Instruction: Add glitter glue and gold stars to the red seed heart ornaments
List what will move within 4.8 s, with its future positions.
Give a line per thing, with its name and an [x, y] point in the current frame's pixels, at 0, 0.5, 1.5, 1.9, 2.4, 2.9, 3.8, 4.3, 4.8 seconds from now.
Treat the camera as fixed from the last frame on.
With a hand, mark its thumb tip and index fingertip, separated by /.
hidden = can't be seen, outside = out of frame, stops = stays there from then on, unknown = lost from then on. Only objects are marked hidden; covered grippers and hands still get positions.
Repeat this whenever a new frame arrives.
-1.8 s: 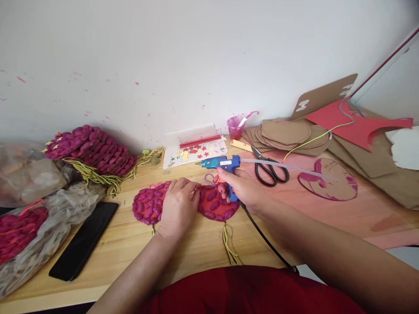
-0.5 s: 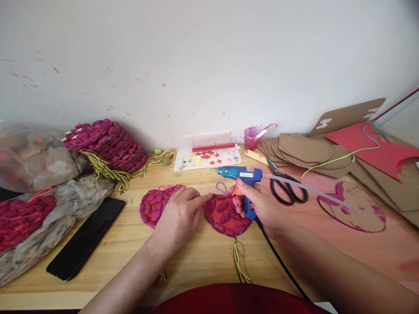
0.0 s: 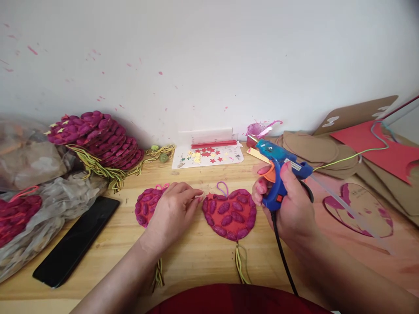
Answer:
blue hot glue gun: [279, 166] [261, 173] [259, 176] [258, 176] [260, 175] [260, 176] [257, 175] stops
left hand: [198, 196]/[204, 195] [200, 199]/[212, 199] [186, 170]/[190, 166] [188, 163]/[192, 165] [206, 156]/[206, 158] [196, 152]/[196, 155] [192, 162]/[195, 162] [189, 161]/[192, 164] [189, 163]/[192, 165]
right hand: [283, 160]/[263, 173] [258, 169]/[247, 184] [253, 169]/[246, 186] [252, 170]/[246, 186] [255, 170]/[246, 187] [254, 171]/[249, 191] [250, 171]/[247, 189] stops

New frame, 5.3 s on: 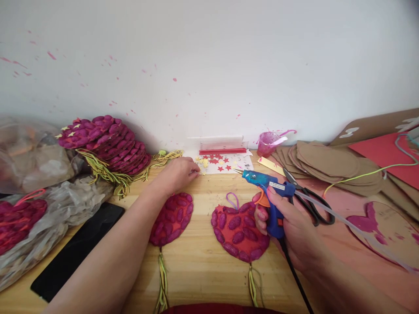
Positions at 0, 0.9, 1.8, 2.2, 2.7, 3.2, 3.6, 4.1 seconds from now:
blue hot glue gun: [273, 190] [273, 189] [272, 189] [274, 189] [270, 194] [265, 198] [262, 198] [258, 201]
small gold star: hidden hidden hidden hidden [239, 210] [239, 218] [239, 221] [236, 225]
left hand: [197, 172]/[198, 176] [194, 171]/[194, 174] [192, 171]/[194, 175] [201, 161]/[199, 165] [239, 215]/[233, 218] [243, 224]/[238, 224] [237, 224]/[234, 223] [236, 226]/[231, 229]
right hand: [265, 187]/[266, 206] [265, 187]/[264, 206] [266, 187]/[265, 207] [266, 186]/[260, 206] [250, 206]/[250, 209] [242, 218]/[243, 208] [240, 218]/[239, 207] [237, 223]/[235, 205]

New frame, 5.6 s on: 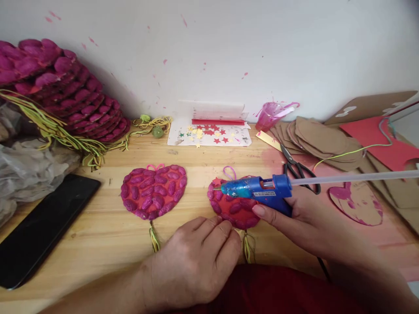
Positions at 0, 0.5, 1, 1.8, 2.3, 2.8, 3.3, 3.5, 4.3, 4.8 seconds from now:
blue hot glue gun: [262, 191] [254, 197] [254, 197] [254, 196] [254, 196] [255, 196] [263, 186] [264, 173] [261, 173] [260, 173]
small gold star: hidden hidden hidden hidden hidden hidden hidden [227, 215] [210, 192] [211, 192]
left hand: [233, 249]/[238, 236] [231, 249]/[236, 235] [230, 245]/[234, 233] [228, 243]/[233, 232] [228, 244]/[234, 232] [228, 243]/[234, 232] [227, 239]/[232, 231] [217, 222]/[223, 217] [201, 201]/[208, 198] [202, 202]/[209, 198]
right hand: [253, 208]/[240, 200] [249, 214]/[235, 201] [248, 214]/[234, 201] [247, 214]/[238, 209] [248, 215]/[233, 203] [249, 215]/[238, 209] [253, 198]/[255, 216] [256, 174]/[250, 194] [251, 174]/[246, 191] [249, 174]/[248, 192]

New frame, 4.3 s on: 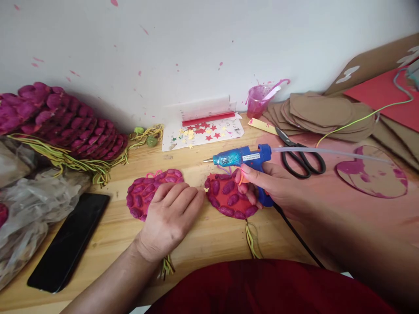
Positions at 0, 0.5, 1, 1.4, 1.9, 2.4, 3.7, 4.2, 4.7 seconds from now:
left hand: [198, 200]/[204, 195] [200, 200]/[206, 195] [199, 202]/[207, 196] [194, 199]/[208, 192] [200, 201]/[210, 195] [196, 200]/[208, 195] [196, 198]/[210, 198] [176, 183]/[187, 179] [178, 148]/[180, 150]

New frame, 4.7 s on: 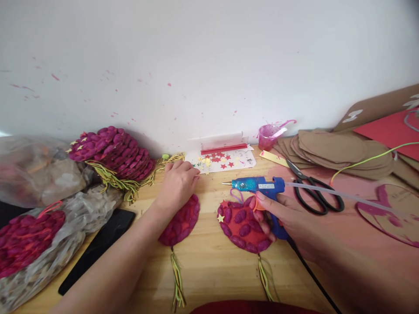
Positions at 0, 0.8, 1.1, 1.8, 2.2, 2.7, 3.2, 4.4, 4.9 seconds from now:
blue hot glue gun: [264, 190] [262, 190] [262, 190] [263, 190] [269, 187] [273, 185] [270, 189] [267, 191] [265, 192]
small gold star: hidden hidden hidden hidden [219, 184] [247, 210] [248, 215] [246, 221] [247, 223]
left hand: [197, 175]/[198, 177] [203, 170]/[204, 172] [203, 171]/[204, 173] [201, 168]/[203, 171] [218, 183]/[216, 189] [248, 209]/[244, 217] [250, 220]/[247, 220] [247, 223]/[244, 228] [252, 227]/[246, 228]
right hand: [254, 191]/[256, 210] [254, 191]/[257, 212] [254, 191]/[255, 211] [254, 190]/[251, 207] [252, 193]/[253, 203] [252, 213]/[253, 197] [250, 217]/[249, 202] [249, 220]/[247, 204] [249, 223]/[247, 205]

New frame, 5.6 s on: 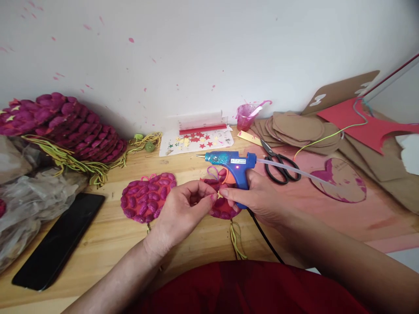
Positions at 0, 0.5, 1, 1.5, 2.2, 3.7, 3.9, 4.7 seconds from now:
blue hot glue gun: [236, 165] [236, 165] [235, 166] [241, 180] [249, 198] [248, 195] [257, 181] [257, 180]
small gold star: [219, 194] [220, 195] [220, 196] [221, 216] [216, 213] [215, 212] [216, 212] [213, 189]
left hand: [221, 195]/[217, 200] [207, 204]/[219, 198] [210, 207]/[220, 201] [216, 233]/[224, 223] [214, 228]/[220, 223] [214, 226]/[218, 224] [212, 224]/[217, 222] [207, 195]/[212, 193]
right hand: [219, 191]/[218, 176] [219, 189]/[220, 178] [218, 191]/[222, 183] [231, 195]/[243, 207] [243, 213]/[241, 209] [241, 212]/[247, 216] [243, 195]/[254, 217] [247, 186]/[244, 201]

